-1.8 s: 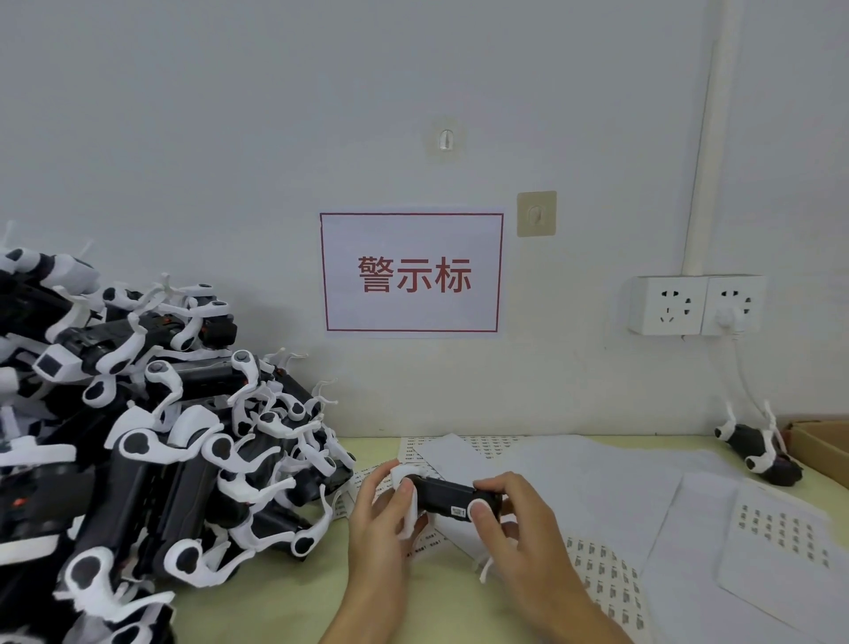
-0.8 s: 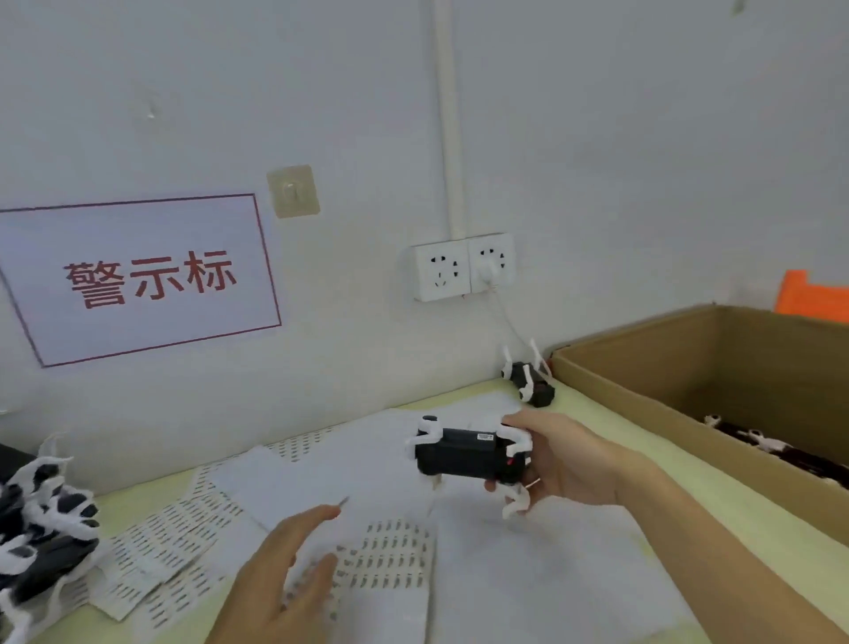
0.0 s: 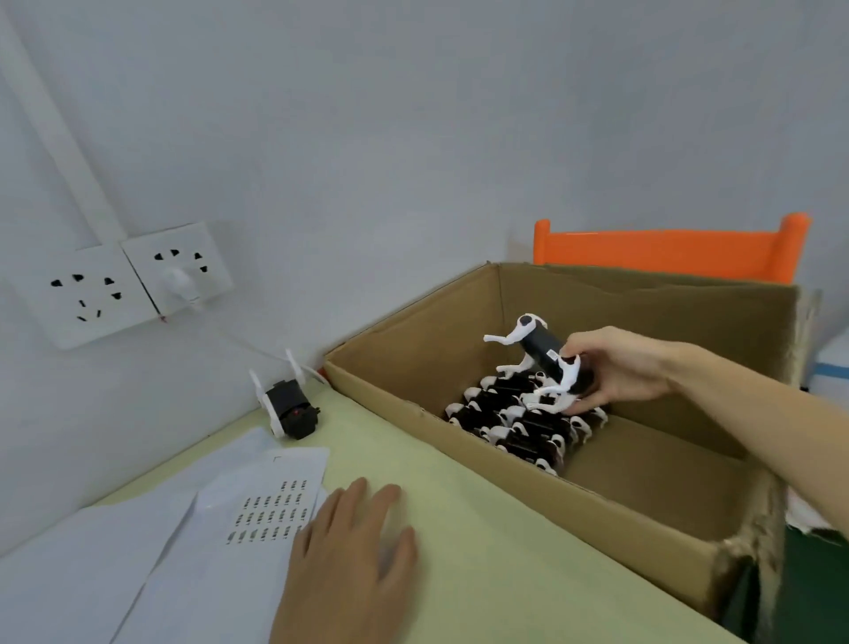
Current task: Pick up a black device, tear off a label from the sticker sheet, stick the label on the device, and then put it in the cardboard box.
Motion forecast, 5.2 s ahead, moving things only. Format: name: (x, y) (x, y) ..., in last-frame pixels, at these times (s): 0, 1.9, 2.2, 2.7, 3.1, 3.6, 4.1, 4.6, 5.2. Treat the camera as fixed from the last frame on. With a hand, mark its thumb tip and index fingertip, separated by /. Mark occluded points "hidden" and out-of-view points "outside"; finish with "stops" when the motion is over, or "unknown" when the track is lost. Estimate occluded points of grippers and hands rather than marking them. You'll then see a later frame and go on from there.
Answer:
left hand: (408, 504)/(401, 451) (415, 577)/(414, 544) (417, 562)/(428, 534) (283, 512)/(320, 504) (194, 532)/(218, 528) outside outside unknown

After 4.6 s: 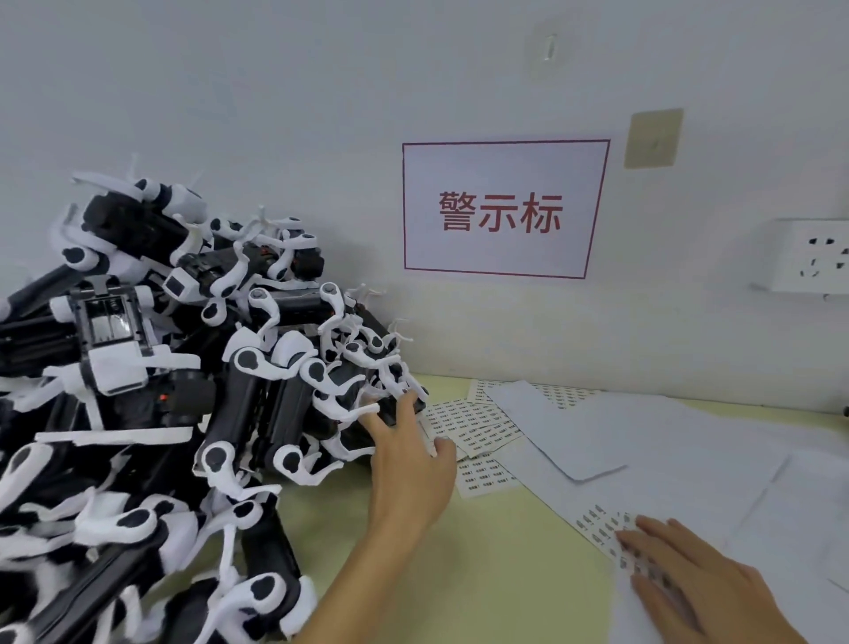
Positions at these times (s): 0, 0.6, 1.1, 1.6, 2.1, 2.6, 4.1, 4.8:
black robot dog device with white legs: (394, 409) (397, 401) (507, 404) (511, 412) (514, 422) (531, 436) (523, 454) (523, 454)
white sticker sheet: (643, 598) (643, 598) (643, 598) (643, 598) (643, 598) (643, 598) (621, 588) (607, 569)
left hand: (437, 434)/(418, 388) (427, 409)/(420, 381) (481, 379)/(489, 369) (511, 432)/(485, 417) (538, 439)/(489, 426) (474, 440)/(528, 398) (652, 580)/(624, 498) (595, 520)/(592, 487)
right hand: (617, 566)/(596, 512) (623, 557)/(603, 531) (622, 557)/(606, 502) (626, 577)/(623, 512) (626, 577)/(619, 514) (624, 570)/(610, 518) (718, 580)/(643, 492) (645, 556)/(641, 496)

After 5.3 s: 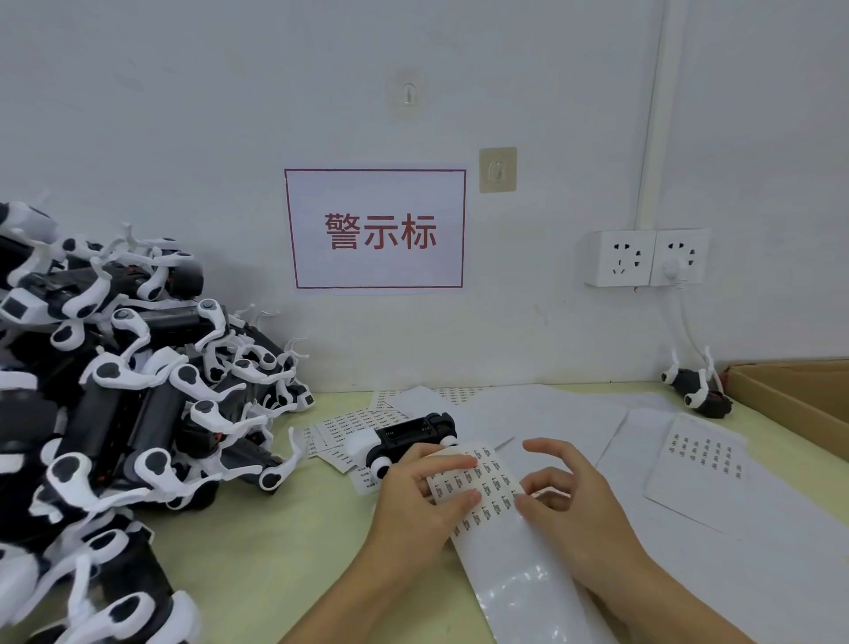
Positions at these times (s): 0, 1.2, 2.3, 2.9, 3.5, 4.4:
white sticker sheet: (504, 544) (497, 538) (501, 532) (520, 531) (504, 533) (502, 540)
left hand: (480, 493)/(482, 464) (496, 484)/(473, 441) (450, 457)/(460, 475) (503, 493)/(502, 488) (503, 490)/(502, 491) (499, 493)/(499, 497)
right hand: (514, 498)/(517, 449) (510, 498)/(495, 502) (509, 496)/(504, 515) (518, 483)/(514, 493) (501, 509)/(500, 522) (495, 509)/(491, 517)

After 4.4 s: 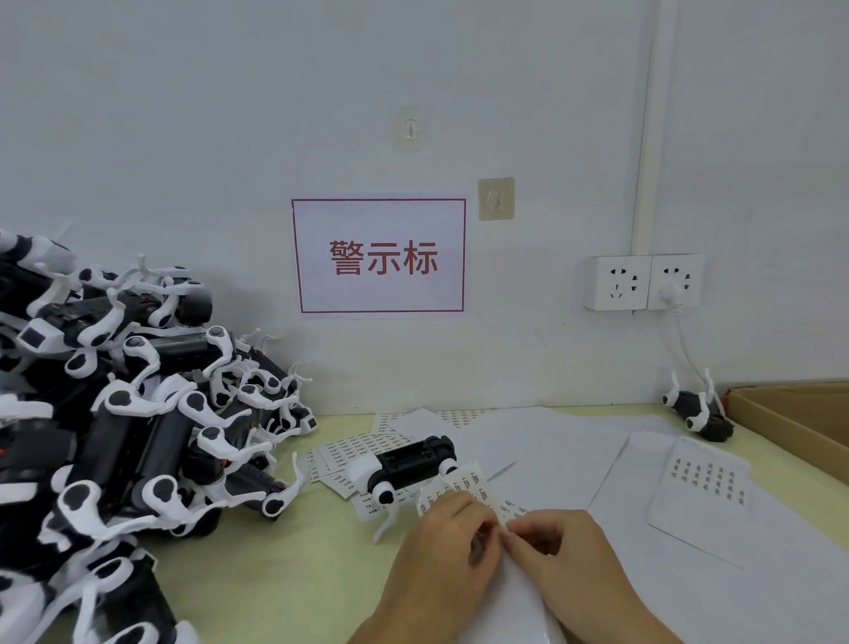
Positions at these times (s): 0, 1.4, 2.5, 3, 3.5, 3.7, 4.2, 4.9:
white sticker sheet: (504, 568) (506, 595) (511, 602) stops
left hand: (501, 520)/(500, 523) (482, 507)/(487, 517) (484, 523)/(501, 513) (491, 531)/(507, 512) (485, 528)/(501, 507) (488, 528)/(502, 508) (501, 531)/(507, 516) (498, 530)/(500, 516)
right hand: (496, 537)/(492, 545) (512, 530)/(499, 547) (508, 524)/(492, 528) (500, 537)/(499, 545) (503, 540)/(495, 539) (502, 541)/(499, 549) (508, 542)/(514, 561) (503, 538)/(510, 556)

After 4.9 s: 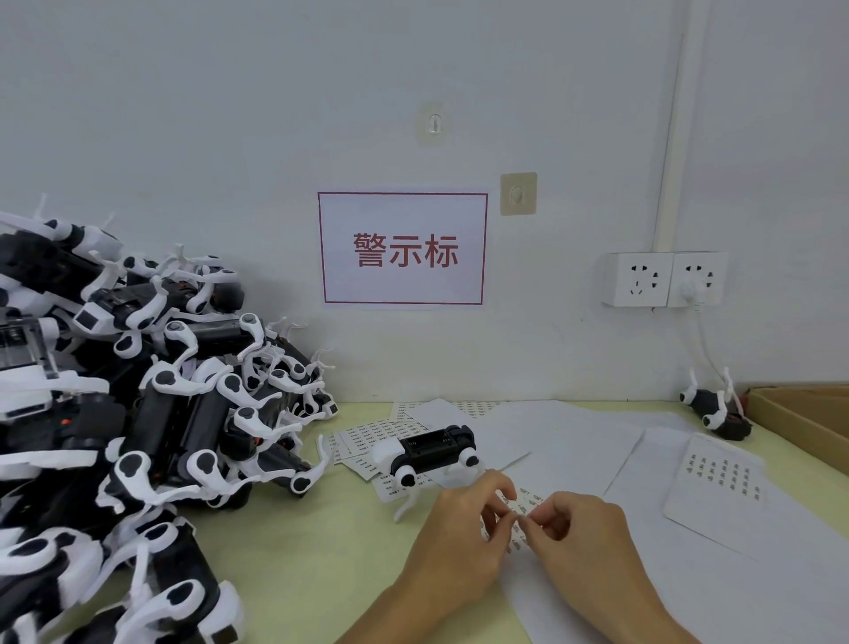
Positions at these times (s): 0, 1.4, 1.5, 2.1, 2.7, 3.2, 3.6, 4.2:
black robot dog device with white legs: (430, 450) (430, 450) (430, 450) (417, 443) (444, 475) (493, 510) stops
small white label: (517, 517) (536, 501) (536, 505) (534, 508) (537, 502) (552, 481) (562, 473) (526, 494)
left hand: (514, 514)/(516, 501) (490, 487)/(501, 477) (486, 475)/(493, 468) (415, 474)/(405, 442) (457, 485)/(450, 440) (504, 519)/(493, 446) (510, 520)/(502, 456) (514, 518)/(509, 452)
right hand: (518, 522)/(525, 539) (535, 514)/(544, 530) (535, 512)/(542, 530) (532, 513)/(535, 529) (537, 510)/(540, 525) (555, 483)/(558, 506) (565, 477)/(569, 499) (530, 493)/(530, 505)

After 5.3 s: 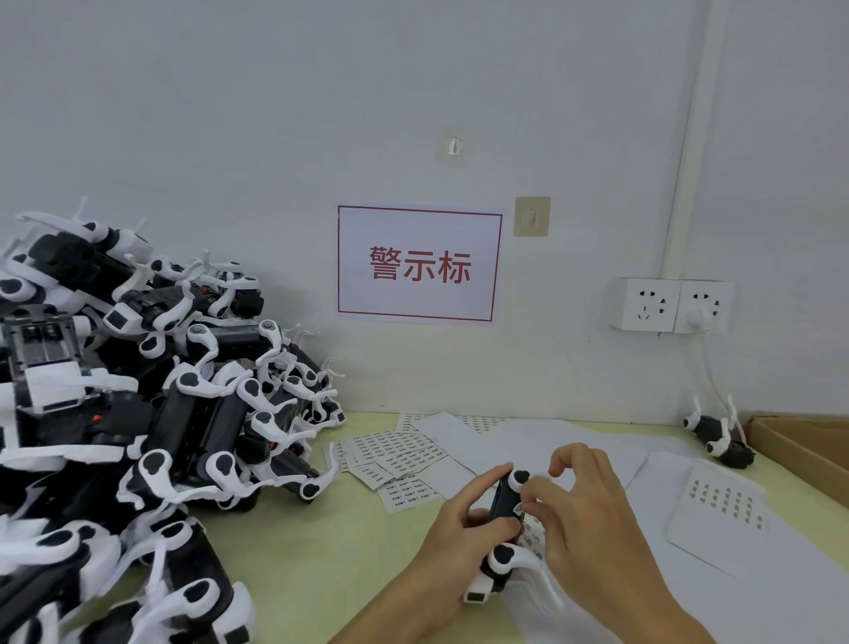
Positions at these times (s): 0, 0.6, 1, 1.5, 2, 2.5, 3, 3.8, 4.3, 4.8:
black robot dog device with white legs: (500, 528) (500, 531) (499, 530) (502, 531) (504, 532) (504, 532) (495, 527) (485, 520) stops
small white label: (519, 507) (518, 507) (518, 505) (519, 503) (521, 502) (521, 503) hidden hidden hidden (488, 488)
left hand: (523, 529)/(520, 467) (522, 525)/(518, 468) (527, 514)/(516, 465) (524, 515)/(521, 470) (523, 516)/(523, 469) (524, 517)/(526, 469) (519, 516)/(513, 469) (501, 505)/(500, 467) (497, 499)/(500, 471) (492, 499)/(496, 464)
right hand: (540, 517)/(535, 512) (536, 522)/(530, 508) (537, 525)/(531, 511) (539, 529)/(534, 511) (536, 515)/(535, 510) (535, 513)/(538, 507) (523, 514)/(493, 503) (537, 509)/(497, 481) (527, 516)/(488, 490) (522, 519)/(480, 495)

